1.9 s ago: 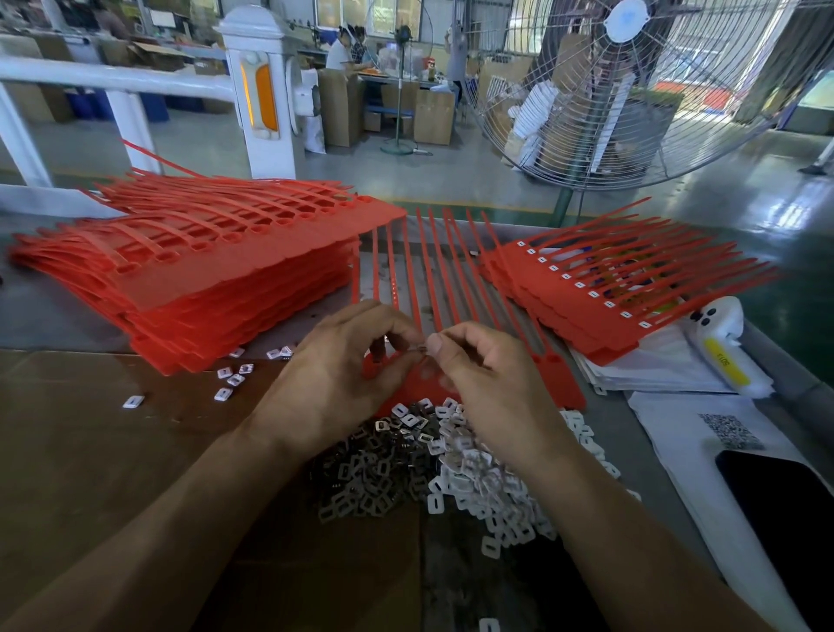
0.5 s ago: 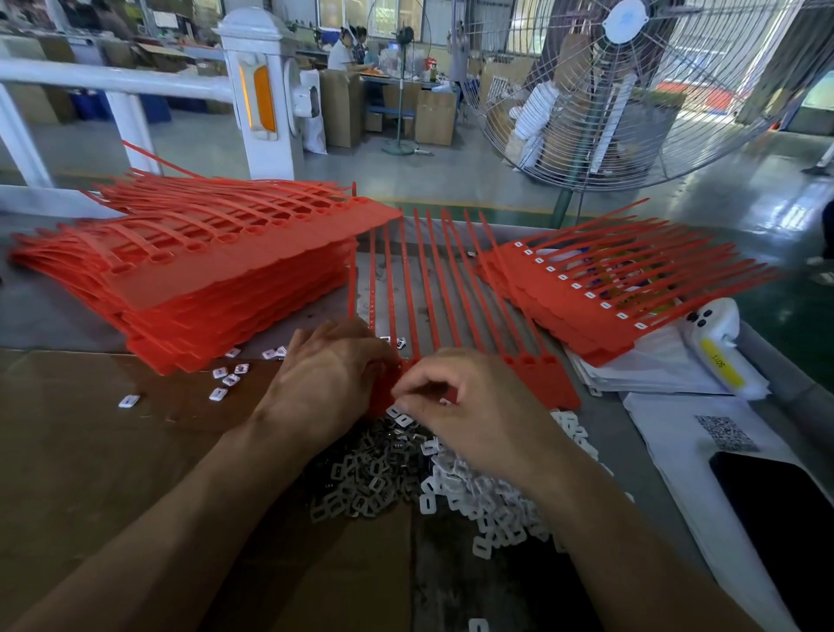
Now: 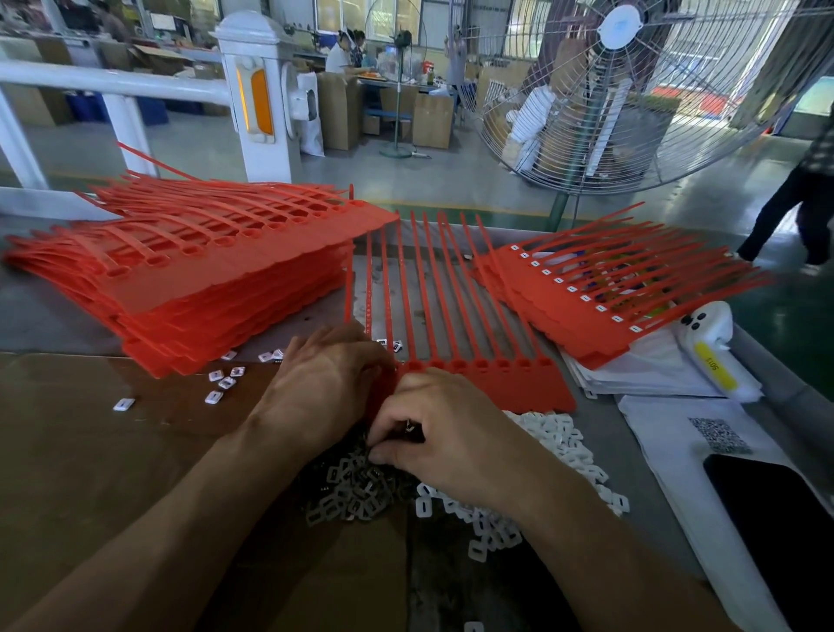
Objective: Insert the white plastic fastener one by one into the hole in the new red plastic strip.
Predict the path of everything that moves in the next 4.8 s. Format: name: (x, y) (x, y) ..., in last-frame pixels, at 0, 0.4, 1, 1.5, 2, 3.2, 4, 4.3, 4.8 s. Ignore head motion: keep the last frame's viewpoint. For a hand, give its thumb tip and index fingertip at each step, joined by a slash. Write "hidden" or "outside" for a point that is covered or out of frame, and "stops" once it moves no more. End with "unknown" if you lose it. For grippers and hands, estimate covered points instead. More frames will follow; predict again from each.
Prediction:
small metal fastener: hidden hidden (373, 421) (387, 397) (414, 357) (425, 356) (417, 367) stops
left hand: (377, 364)/(400, 356) (382, 367)/(400, 360) (380, 373)/(400, 360) (386, 370)/(401, 361) (405, 361)/(411, 359) (368, 354)/(364, 332) (374, 364)/(368, 351) stops
right hand: (363, 451)/(367, 443) (364, 440)/(371, 437) (374, 425)/(371, 418) (388, 397)/(393, 400) (423, 361)/(412, 350) (423, 355)/(418, 344) (420, 360)/(415, 351) (433, 361)/(419, 352) (424, 364)/(411, 355)

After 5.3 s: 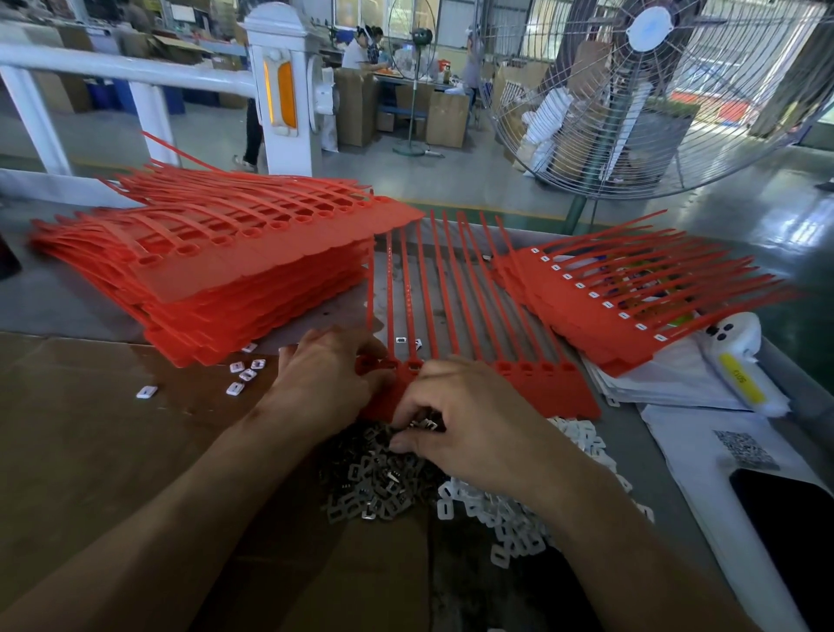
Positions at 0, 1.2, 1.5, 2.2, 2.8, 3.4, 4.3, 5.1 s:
small metal fastener: (392, 437) (467, 361) (474, 362) (458, 367) (458, 364) (458, 366) (461, 368) hidden
right hand: (381, 443)/(391, 425) (467, 363)/(469, 366) (474, 364)/(473, 362) (461, 370)/(450, 363) (457, 360)/(460, 358) (460, 361)/(452, 361) (470, 365)/(455, 360) (382, 441)/(382, 424)

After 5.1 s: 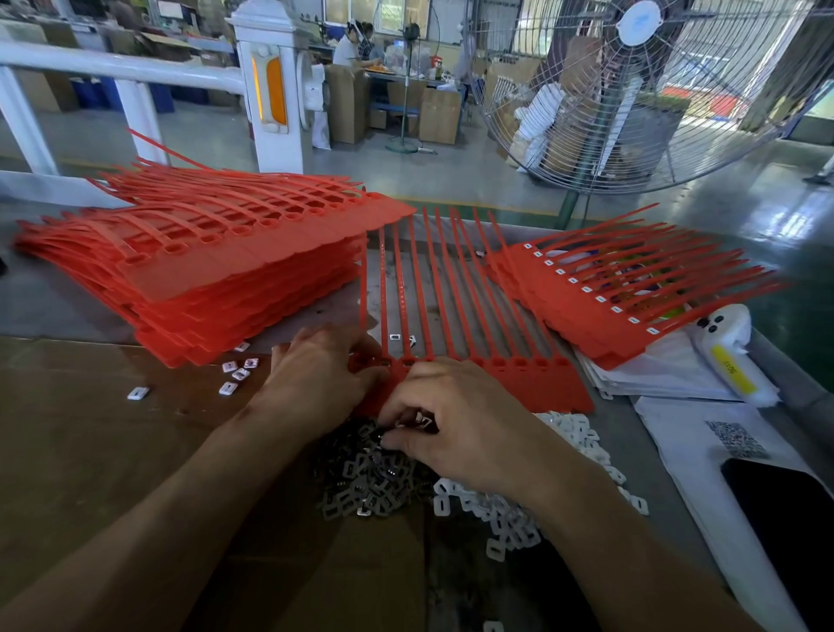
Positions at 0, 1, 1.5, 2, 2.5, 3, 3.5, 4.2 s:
small metal fastener: (383, 431) (401, 385) (488, 351) (476, 352) (473, 359) stops
right hand: (377, 438)/(376, 421) (399, 390)/(405, 395) (489, 352)/(477, 336) (480, 351)/(471, 342) (476, 356)/(468, 352) (483, 354)/(474, 351) (478, 351)/(473, 355) (483, 366)/(465, 362)

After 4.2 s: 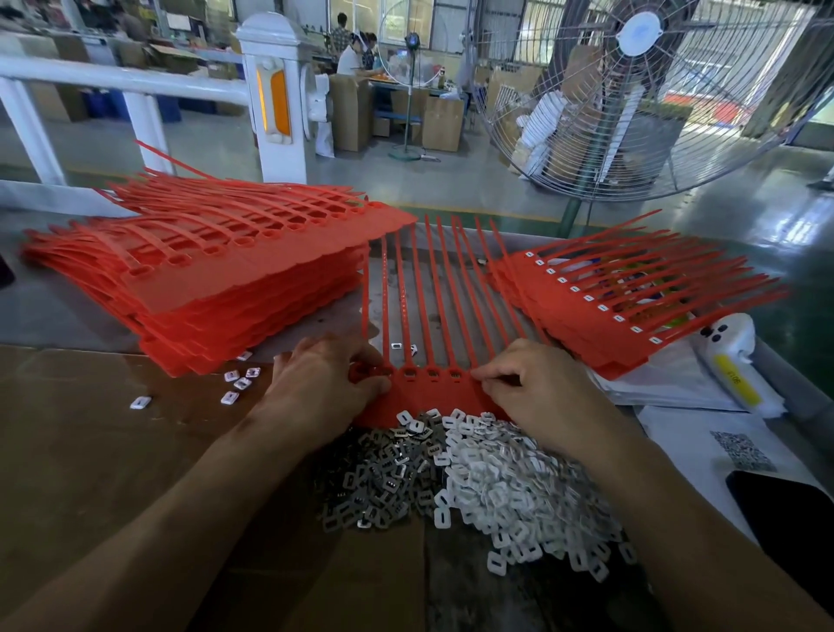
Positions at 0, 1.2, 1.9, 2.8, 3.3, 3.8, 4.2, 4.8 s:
small metal fastener: hidden (418, 417) (439, 394) (518, 356) (508, 365) (498, 369) (505, 372) (504, 372)
right hand: (484, 375)/(466, 371) (417, 415)/(411, 407) (435, 407)/(426, 396) (526, 352)/(514, 347) (512, 359)/(501, 355) (504, 361)/(490, 357) (519, 358)/(503, 352) (520, 368)/(501, 363)

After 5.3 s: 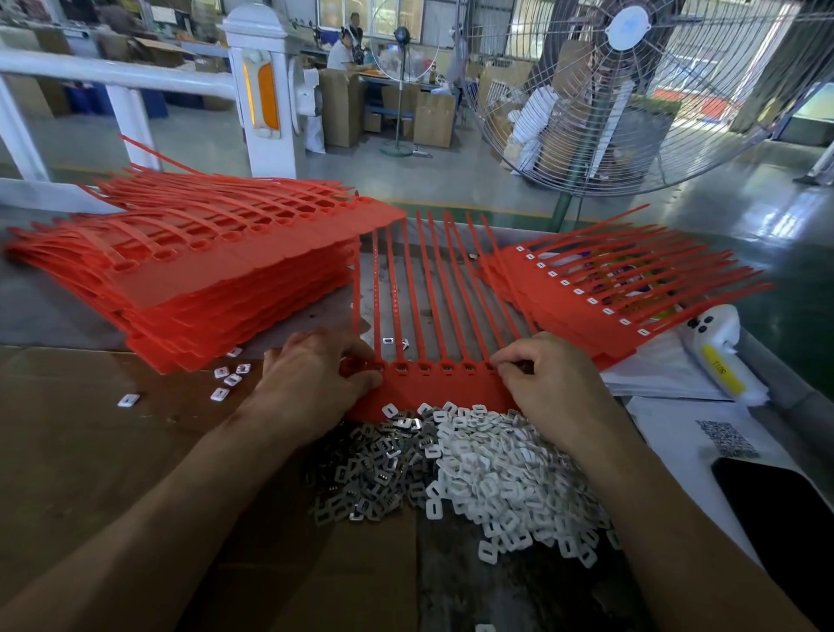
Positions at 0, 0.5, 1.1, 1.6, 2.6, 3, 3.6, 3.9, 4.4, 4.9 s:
small metal fastener: hidden (405, 408) (406, 395) (500, 351) (516, 360) (514, 366) hidden hidden hidden hidden
small metal fastener: hidden hidden hidden hidden hidden hidden hidden hidden (423, 427) (422, 410)
right hand: (505, 360)/(488, 358) (402, 405)/(398, 397) (407, 395)/(403, 398) (505, 345)/(500, 353) (515, 353)/(514, 359) (531, 360)/(514, 359) (514, 350)/(499, 345) (435, 414)/(431, 409) (424, 432)/(418, 424) (429, 415)/(431, 416)

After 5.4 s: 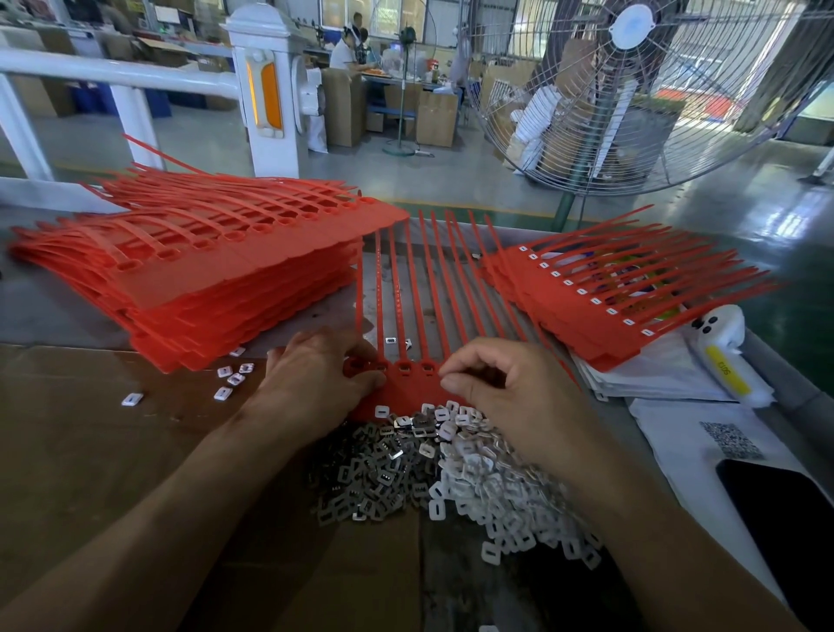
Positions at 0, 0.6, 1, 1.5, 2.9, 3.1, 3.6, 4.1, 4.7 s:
small metal fastener: (442, 378) (541, 358) (537, 360) (535, 363) hidden hidden hidden hidden hidden
small metal fastener: hidden hidden hidden hidden hidden hidden (414, 420) (411, 418) (429, 383)
right hand: (445, 381)/(441, 379) (540, 353)/(542, 357) (542, 353)/(535, 359) (536, 354)/(535, 359) (496, 353)/(490, 356) (439, 407)/(434, 401) (416, 419)/(415, 416) (412, 415)/(407, 413) (428, 386)/(431, 391)

